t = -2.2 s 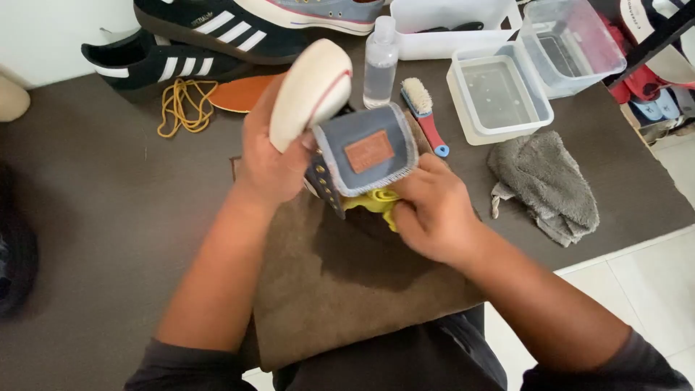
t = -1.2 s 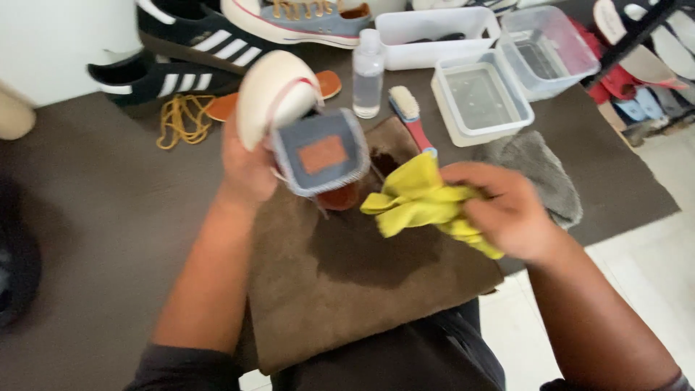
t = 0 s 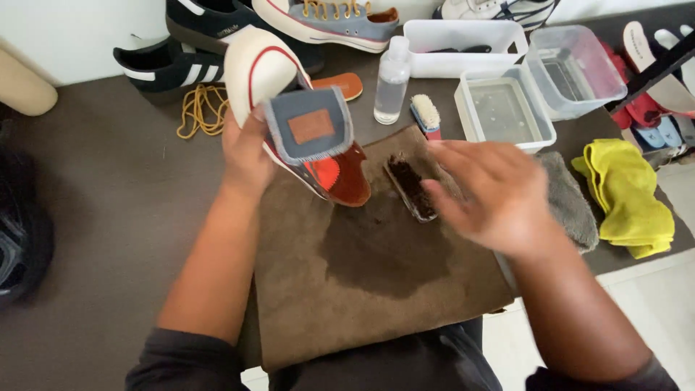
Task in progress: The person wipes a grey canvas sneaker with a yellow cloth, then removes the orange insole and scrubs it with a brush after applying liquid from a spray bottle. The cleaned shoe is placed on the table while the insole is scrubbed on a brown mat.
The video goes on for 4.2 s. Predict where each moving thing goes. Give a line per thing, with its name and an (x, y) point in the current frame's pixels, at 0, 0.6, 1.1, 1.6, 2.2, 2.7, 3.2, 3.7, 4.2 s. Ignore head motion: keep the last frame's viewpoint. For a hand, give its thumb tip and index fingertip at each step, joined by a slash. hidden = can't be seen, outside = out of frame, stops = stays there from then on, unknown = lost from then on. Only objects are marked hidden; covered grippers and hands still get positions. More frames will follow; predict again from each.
grey canvas sneaker without laces: (299, 122) (307, 130) (309, 130) (301, 118) (284, 165) (303, 201) (317, 231) (302, 221) (295, 194)
yellow cloth: (630, 195) (630, 195) (630, 195) (630, 195) (630, 195) (630, 195) (625, 197) (685, 207) outside
left hand: (265, 106)/(272, 75) (259, 121)/(298, 74) (249, 117)/(294, 85) (259, 122)/(303, 99) (256, 121)/(315, 145) (268, 148)/(313, 150) (316, 172)/(342, 192) (285, 197)/(307, 209) (302, 177)/(325, 188)
right hand: (425, 176)/(431, 153) (352, 182)/(339, 149) (352, 185)/(329, 167) (348, 195)/(324, 175) (419, 226)/(415, 209) (660, 182)/(674, 170) (615, 192)/(634, 191) (657, 198)/(662, 204) (639, 188)/(651, 200)

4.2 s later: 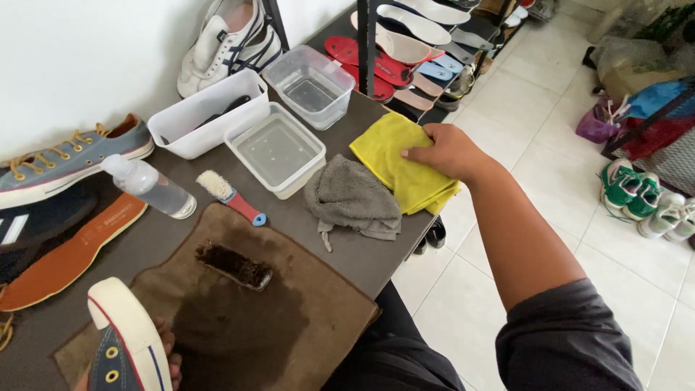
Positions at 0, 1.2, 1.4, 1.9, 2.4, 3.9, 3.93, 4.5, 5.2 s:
grey canvas sneaker without laces: (125, 353) outside (144, 372) (176, 381) (166, 344) outside outside outside (142, 381)
yellow cloth: (404, 163) (99, 388) outside outside outside outside outside outside outside
left hand: (124, 330)/(161, 319) (129, 333)/(159, 322) (106, 341)/(142, 332) (115, 343)/(150, 321) (100, 339)/(142, 323) outside/(86, 328) outside/(89, 328) (75, 366)/(103, 317) (32, 384)/(104, 323)
right hand: (403, 152)/(419, 154) outside outside (153, 323)/(46, 332) outside outside/(183, 378) (220, 345)/(202, 334) outside outside

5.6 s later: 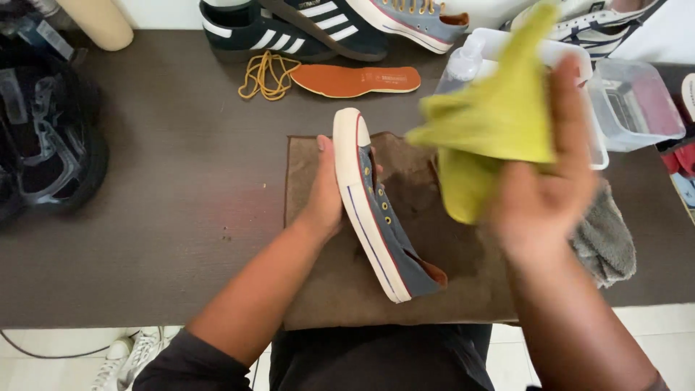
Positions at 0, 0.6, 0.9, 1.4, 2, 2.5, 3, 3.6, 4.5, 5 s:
grey canvas sneaker without laces: (375, 212) (354, 185) (362, 205) (366, 213) (361, 226) (362, 219) (356, 215) (328, 173) (336, 151) (316, 142)
yellow cloth: (494, 125) (385, 233) (420, 272) (457, 303) (335, 126) (422, 207) (348, 124) (389, 220) (436, 243) (381, 234)
left hand: (320, 137)/(376, 156) (319, 135)/(366, 156) (344, 153)/(348, 149) (334, 148)/(345, 154) (323, 130)/(357, 132) (334, 137)/(362, 126) (323, 131)/(334, 134) (279, 113)/(298, 117) (301, 150)/(314, 103) (299, 144)/(265, 130)
right hand: (512, 160)/(559, 82) (387, 290)/(355, 264) (400, 341)/(382, 320) (500, 317)/(481, 290) (378, 158)/(338, 134) (457, 204)/(435, 172) (384, 165)/(358, 139) (431, 256)/(402, 240) (440, 265)/(437, 200) (368, 258)/(422, 209)

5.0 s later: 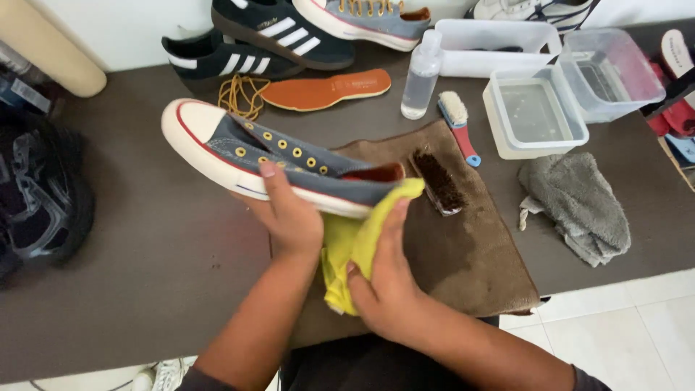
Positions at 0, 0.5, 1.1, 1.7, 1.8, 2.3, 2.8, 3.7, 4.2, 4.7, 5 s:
grey canvas sneaker without laces: (282, 163) (278, 152) (318, 205) (329, 196) (332, 195) (354, 159) (343, 173) (321, 170) (331, 176) (321, 171) (309, 181)
yellow cloth: (361, 244) (397, 240) (330, 89) (327, 161) (332, 169) (368, 219) (367, 272) (523, 256) outside (659, 154) (661, 166)
left hand: (263, 169)/(232, 158) (236, 169)/(282, 131) (280, 185)/(312, 121) (273, 196)/(311, 123) (279, 191)/(316, 122) (306, 218)/(332, 129) (333, 171)/(334, 135) (288, 163)/(316, 138) (315, 161)/(326, 134) (307, 160)/(314, 137) (278, 160)/(296, 156)
right hand: (351, 269)/(398, 214) (447, 280)/(439, 188) (351, 173)/(312, 103) (356, 257)/(310, 212) (363, 257)/(315, 219) (402, 285)/(343, 244) (394, 314)/(335, 289) (586, 267)/(560, 236) outside (645, 209)/(641, 178) (688, 202)/(691, 186)

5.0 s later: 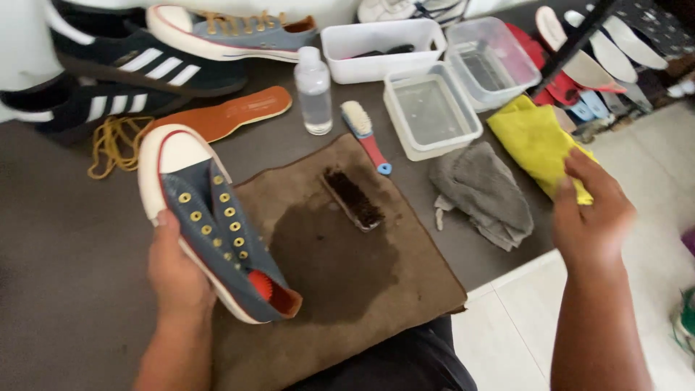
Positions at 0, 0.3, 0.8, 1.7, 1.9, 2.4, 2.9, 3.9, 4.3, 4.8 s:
grey canvas sneaker without laces: (212, 228) (236, 218) (280, 210) (33, 312) (10, 324) (5, 313) (40, 286) (6, 260) (23, 254) (23, 254)
left hand: (165, 216)/(191, 203) (179, 206)/(214, 196) (223, 205)/(246, 184) outside/(7, 385) outside outside (79, 347)/(65, 345) (27, 302)/(2, 276) (12, 308)/(0, 288) (165, 294)/(175, 253)
right hand: (569, 178)/(569, 162) (406, 301)/(402, 253) (325, 289)/(352, 225) (79, 224)/(42, 176) (42, 233)/outside (16, 235)/outside outside (82, 286)/(32, 216) (152, 184)/(158, 157) (232, 134)/(236, 135)

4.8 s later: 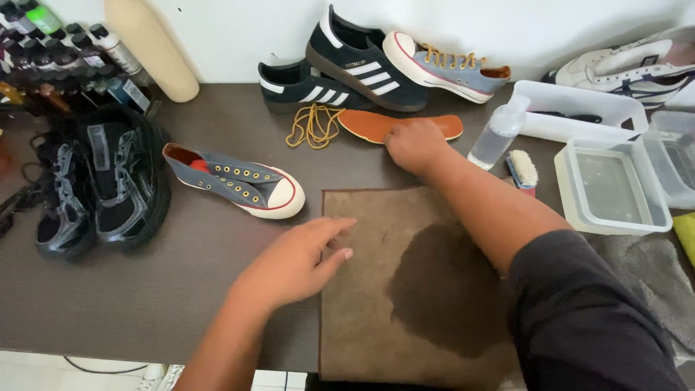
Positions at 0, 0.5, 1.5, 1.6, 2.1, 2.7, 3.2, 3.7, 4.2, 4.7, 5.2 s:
orange insole: (396, 127) (387, 167) (425, 252) (429, 249) (418, 240) (418, 227) stops
dark-bristled wooden brush: (492, 226) (492, 226) (499, 233) (499, 230) (431, 169) (409, 159) (417, 156) stops
red and blue brush with white bristles: (522, 173) (522, 173) (522, 173) (522, 173) (522, 173) (522, 173) (522, 173) (532, 191) (518, 246) (512, 250) (512, 250)
left hand: (342, 254)/(354, 225) (324, 216)/(336, 210) (390, 280)/(390, 232) (401, 279)/(402, 232) (407, 273)/(416, 242) (404, 256)/(416, 226) (407, 256)/(418, 224) (407, 254)/(418, 222) (406, 253)/(415, 222) (406, 255)/(415, 222) (401, 254)/(409, 216)
right hand: (398, 145)/(399, 146) (411, 185)/(416, 174) (489, 261)/(522, 241) (497, 258)/(520, 241) (454, 188)/(452, 150) (431, 169)/(426, 135) (532, 167)/(547, 170) (523, 159)/(545, 149) (505, 214)/(521, 208) (504, 190)/(528, 188) (486, 143)/(515, 124)

